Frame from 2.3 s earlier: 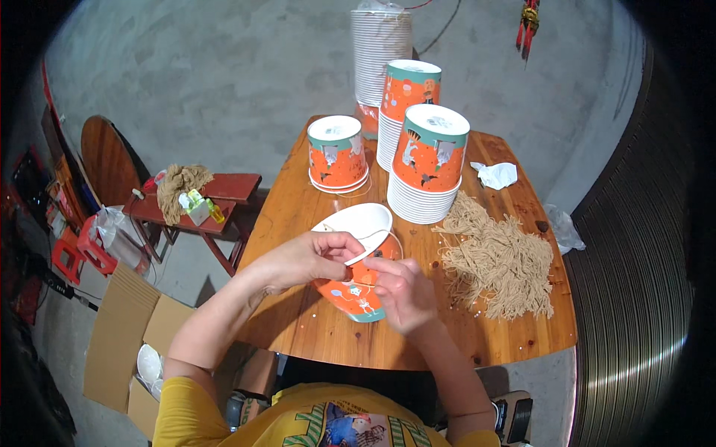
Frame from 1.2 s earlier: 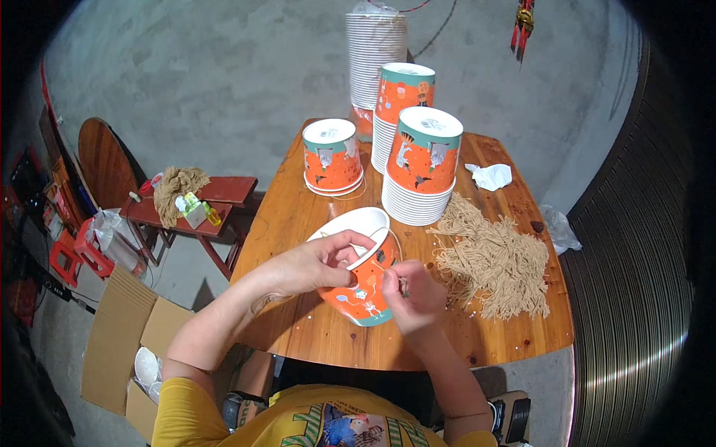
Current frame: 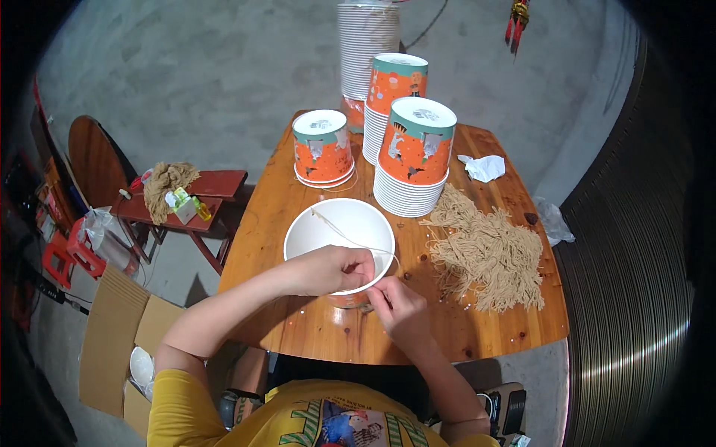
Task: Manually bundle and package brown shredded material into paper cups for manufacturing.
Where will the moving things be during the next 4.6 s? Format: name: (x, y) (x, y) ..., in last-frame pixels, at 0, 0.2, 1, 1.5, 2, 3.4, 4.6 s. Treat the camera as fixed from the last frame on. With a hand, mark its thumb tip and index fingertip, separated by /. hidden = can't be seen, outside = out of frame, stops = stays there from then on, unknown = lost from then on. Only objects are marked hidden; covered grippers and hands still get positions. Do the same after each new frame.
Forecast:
piece of brown twine: (360, 246) (360, 244) (353, 237) (342, 234) (355, 233) (344, 236) (345, 234)
left hand: (363, 283)/(365, 284) (368, 280)/(372, 281) (365, 266)/(365, 261) (381, 245)/(380, 244) (384, 267)/(386, 268) (373, 270)/(382, 249) (378, 268)/(379, 257)
right hand: (370, 289)/(378, 289) (370, 290)/(378, 289) (378, 291)/(384, 287) (385, 271)/(380, 263) (387, 243)/(385, 237) (386, 263)/(391, 259) (388, 267)/(390, 264)

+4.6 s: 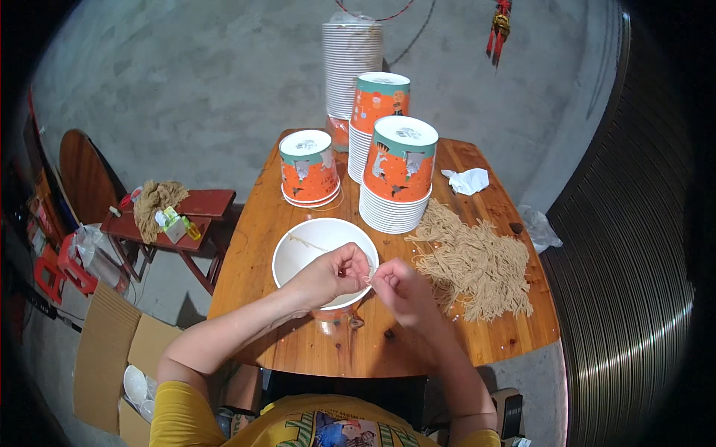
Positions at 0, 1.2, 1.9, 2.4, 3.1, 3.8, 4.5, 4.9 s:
piece of brown twine: (331, 253) (330, 256) (333, 255) (340, 255) (342, 254) (347, 252) (342, 255) (362, 250)
left hand: (365, 285)/(365, 274) (360, 284)/(360, 283) (361, 280)/(351, 281) (356, 277)/(349, 276) (348, 278)/(342, 276) (338, 294)/(331, 291) (325, 298)/(317, 302) (318, 310)/(315, 305)
right hand: (374, 283)/(376, 280) (374, 287)/(377, 278) (369, 288)/(370, 278) (376, 292)/(381, 281) (379, 298)/(381, 296) (372, 278)/(368, 273) (344, 265)/(344, 263) (373, 245)/(370, 241)

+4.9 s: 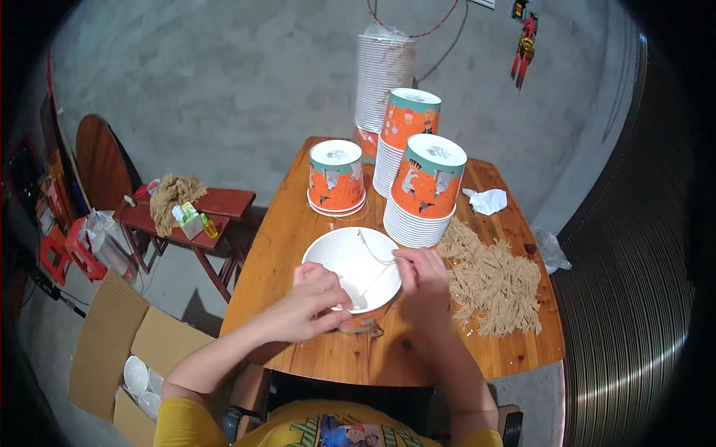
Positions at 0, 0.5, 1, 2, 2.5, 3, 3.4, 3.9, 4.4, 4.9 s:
orange printed paper bucket: (351, 274) (310, 239) (338, 156) (339, 172) stops
orange printed paper bucket: (428, 177) (428, 177) (428, 177) (425, 175) (471, 156) (373, 258) stops
piece of brown twine: (386, 263) (366, 239) (348, 220) stops
piece of brown twine: hidden hidden hidden hidden hidden (446, 264) (456, 267) (407, 333) (406, 322) (400, 331)
left hand: (345, 318)/(342, 312) (287, 172)/(308, 169) (284, 175)/(301, 173) (323, 221)/(331, 219) (422, 218)/(421, 185) (384, 287)/(381, 280) (387, 302)/(390, 286) (390, 342)/(394, 333) (416, 333)/(419, 327) (401, 337)/(386, 334)
right hand: (402, 259)/(400, 254) (370, 232)/(368, 237) (368, 172)/(366, 181) (424, 162)/(434, 152) (535, 187)/(523, 166) (450, 266)/(455, 267) (458, 269)/(461, 270) (419, 330)/(427, 324) (418, 313)/(416, 310) (407, 333)/(404, 329)

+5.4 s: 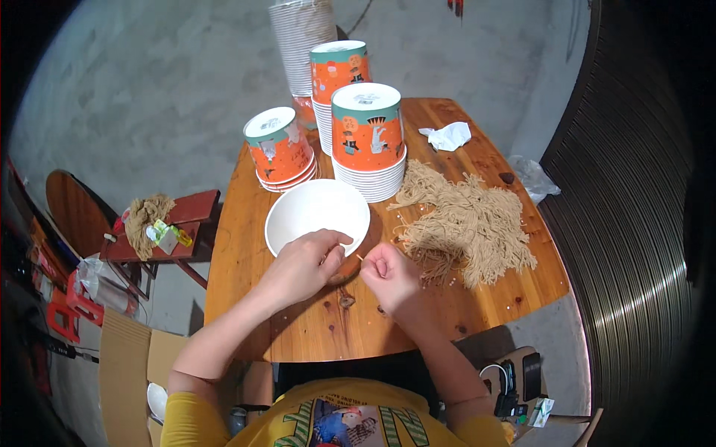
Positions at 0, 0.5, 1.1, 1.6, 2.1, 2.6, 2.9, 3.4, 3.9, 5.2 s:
piece of brown twine: (360, 258) (355, 254) (356, 249) (355, 234) (357, 243) (365, 239) (365, 232) (366, 228) (349, 249) (362, 241)
left hand: (338, 250)/(343, 241) (342, 249)/(348, 241) (343, 217)/(343, 224) (358, 233)/(359, 237) (356, 242)/(361, 241) (362, 241)/(369, 248) (359, 237)/(362, 246) (358, 234)/(362, 242) (353, 237)/(359, 239) (354, 246)/(355, 232)
right hand: (363, 267)/(371, 266) (358, 258)/(366, 258) (365, 267)/(370, 263) (356, 242)/(362, 239) (358, 248)/(359, 251) (360, 220)/(365, 222) (360, 244)/(373, 244) (376, 231)/(377, 235) (350, 257)/(356, 258) (365, 246)/(368, 244)

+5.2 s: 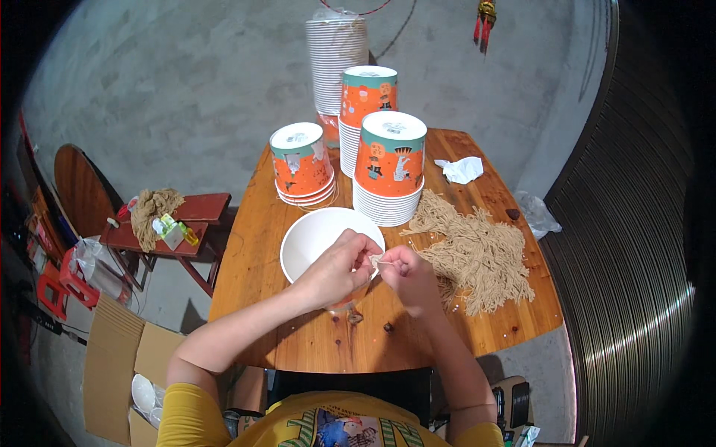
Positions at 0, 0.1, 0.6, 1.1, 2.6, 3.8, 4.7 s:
right hand: (381, 267)/(383, 266) (381, 269)/(383, 267) (376, 274)/(381, 270) (378, 266)/(381, 269) (383, 271)/(384, 257) (376, 275)/(383, 261) (394, 275)/(400, 267)

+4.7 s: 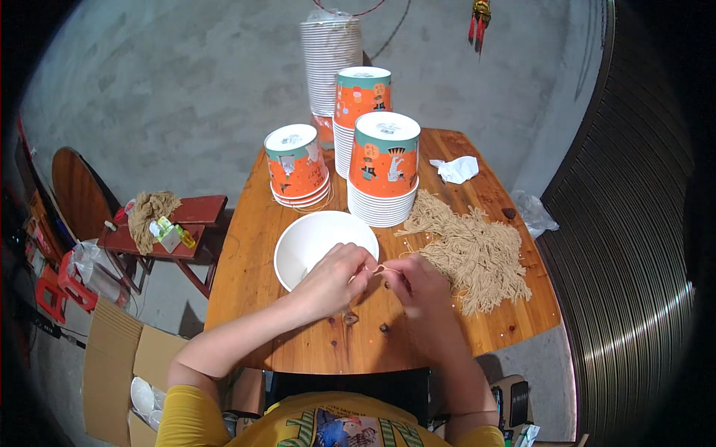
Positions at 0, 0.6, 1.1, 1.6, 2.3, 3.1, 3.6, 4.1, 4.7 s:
orange printed paper bucket: (326, 260) (326, 258) (323, 260) (322, 259) (323, 261) (323, 261) (319, 260) (336, 259) (347, 256)
piece of brown twine: (380, 269) (378, 276) (370, 267) (369, 265) (339, 273) (345, 274) (358, 252) (336, 248) (355, 231)
left hand: (367, 274)/(368, 268) (356, 268)/(356, 265) (368, 279)/(361, 273) (352, 303)/(337, 294) (337, 270)/(332, 274) (337, 288)/(330, 290) (324, 299)/(319, 298) (342, 311)/(338, 286) (312, 297)/(322, 288)
right hand: (388, 276)/(394, 268) (392, 290)/(399, 280) (377, 268)/(381, 263) (385, 247)/(386, 245) (343, 263)/(349, 261) (357, 262)/(359, 258) (370, 216)/(375, 219) (346, 226)/(346, 225) (368, 214)/(363, 218)

